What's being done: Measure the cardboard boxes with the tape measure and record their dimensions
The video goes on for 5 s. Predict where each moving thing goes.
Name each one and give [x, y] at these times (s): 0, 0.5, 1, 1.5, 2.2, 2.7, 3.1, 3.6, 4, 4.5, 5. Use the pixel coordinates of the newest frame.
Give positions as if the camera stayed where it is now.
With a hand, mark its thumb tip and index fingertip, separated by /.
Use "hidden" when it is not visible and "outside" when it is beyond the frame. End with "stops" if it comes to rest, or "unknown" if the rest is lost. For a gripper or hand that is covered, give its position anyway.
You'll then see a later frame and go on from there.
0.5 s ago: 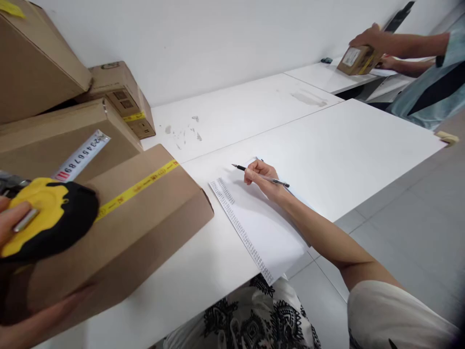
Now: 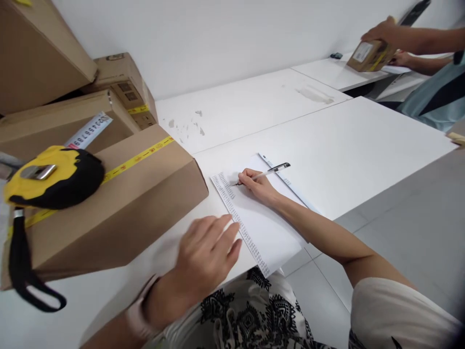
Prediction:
black and clear pen: [263, 174] [255, 176] [257, 182] [256, 185] [257, 183] stops
left hand: [237, 237]/[237, 224] [247, 225]/[241, 207] stops
right hand: [238, 174]/[243, 185] [232, 189]/[235, 193] [236, 194]/[243, 195] [234, 196]/[242, 197] [235, 195]/[243, 196] stops

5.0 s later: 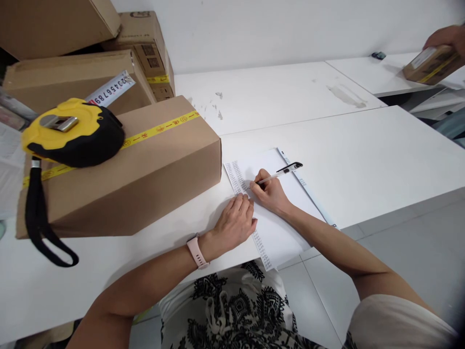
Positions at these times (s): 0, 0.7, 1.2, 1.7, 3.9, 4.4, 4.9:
yellow and black tape measure: [74, 133] [74, 133] [74, 133] [84, 135] [4, 306] outside outside
cardboard box with yellow tape stripe: [130, 168] [130, 168] [130, 168] [130, 168] [130, 168] [146, 175] [162, 282]
black and clear pen: [276, 174] [277, 174] [269, 194] [266, 215] stops
right hand: [250, 183]/[258, 187] [251, 183]/[259, 186] [263, 173]/[249, 166] [262, 170]/[252, 163] [270, 148]/[262, 143] [223, 159]/[214, 165] [222, 190]/[220, 171]

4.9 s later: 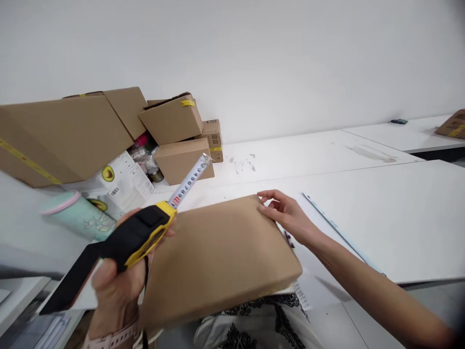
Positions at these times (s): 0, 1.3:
yellow and black tape measure: [139, 236] [178, 247]
left hand: [110, 256]/[136, 219] [178, 251]/[187, 228]
right hand: [261, 204]/[259, 196] [260, 208]/[252, 204]

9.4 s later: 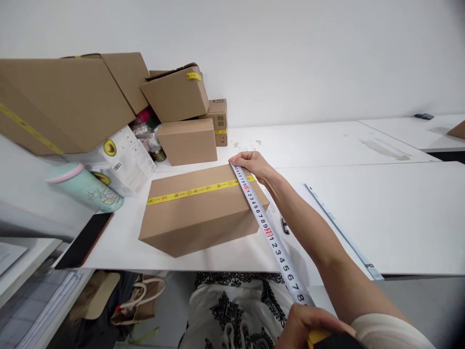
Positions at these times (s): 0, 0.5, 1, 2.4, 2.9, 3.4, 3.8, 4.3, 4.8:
yellow and black tape measure: hidden hidden hidden [308, 331] [193, 218] [161, 194] [168, 185] [175, 176] [193, 175]
cardboard box with yellow tape stripe: [202, 208] [202, 208] [202, 208] [202, 208] [202, 208] [208, 206] [199, 215] [200, 177] [200, 177]
black and clear pen: [284, 224] [284, 224] [284, 224] [284, 224] [284, 224] [284, 224] [284, 224] [283, 210] [296, 191]
right hand: [230, 162]/[231, 162] [231, 161]/[232, 162] [230, 162]/[232, 163] [288, 177]/[283, 179] [280, 208]/[270, 199] [260, 205]/[255, 181] [261, 278]/[254, 261] [284, 209]/[284, 208] [288, 186]/[282, 182]

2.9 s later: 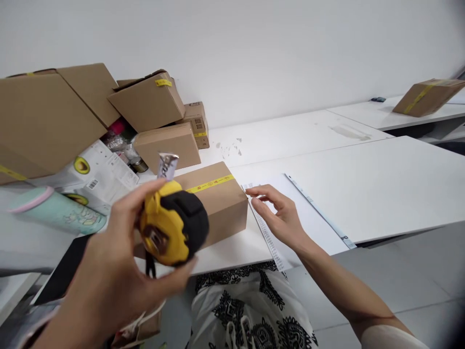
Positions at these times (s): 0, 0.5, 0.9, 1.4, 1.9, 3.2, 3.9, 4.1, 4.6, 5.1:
yellow and black tape measure: [173, 223] [141, 205] [147, 195] [154, 185] [175, 181] [174, 171] stops
cardboard box with yellow tape stripe: [207, 204] [193, 207] [185, 218] [184, 181] stops
black and clear pen: [266, 215] [266, 215] [266, 215] [266, 202] [275, 181] [286, 191] stops
left hand: [189, 251]/[162, 183] [163, 220]/[124, 172] unknown
right hand: [254, 199]/[245, 193] [236, 200]/[232, 179] [249, 268]/[239, 253] [266, 200]/[267, 199] [267, 179]/[262, 176] [260, 194]/[267, 198] [259, 199]/[267, 202] stops

